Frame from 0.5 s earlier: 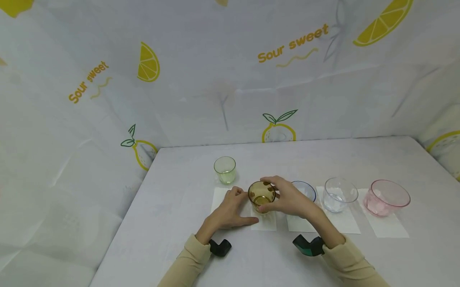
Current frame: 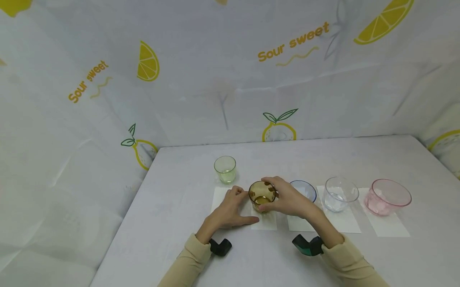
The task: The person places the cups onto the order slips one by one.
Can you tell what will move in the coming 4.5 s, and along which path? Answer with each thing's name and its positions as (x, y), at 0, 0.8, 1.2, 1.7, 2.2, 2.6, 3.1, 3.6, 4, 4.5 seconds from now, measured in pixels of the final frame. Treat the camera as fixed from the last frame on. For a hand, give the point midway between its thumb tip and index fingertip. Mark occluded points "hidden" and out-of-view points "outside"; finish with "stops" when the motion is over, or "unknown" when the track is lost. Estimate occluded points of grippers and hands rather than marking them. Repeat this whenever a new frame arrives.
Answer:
left hand: (261, 207) (262, 208) (262, 208) (258, 202) (237, 197) (223, 197) (223, 199) stops
right hand: (265, 195) (264, 194) (264, 194) (263, 183) (256, 172) (241, 166) (230, 165) stops

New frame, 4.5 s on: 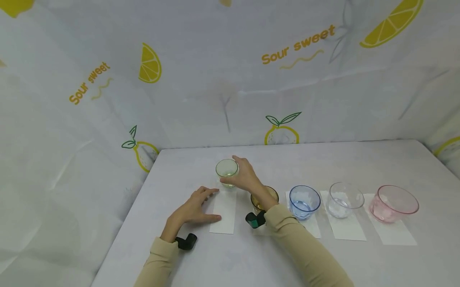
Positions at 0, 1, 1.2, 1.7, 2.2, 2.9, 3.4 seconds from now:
green glass cup: (228, 172) (226, 172) (224, 175) (224, 183) (221, 193) (221, 200) (222, 199)
right hand: (232, 167) (230, 168) (228, 171) (228, 181) (226, 193) (225, 199) (226, 199)

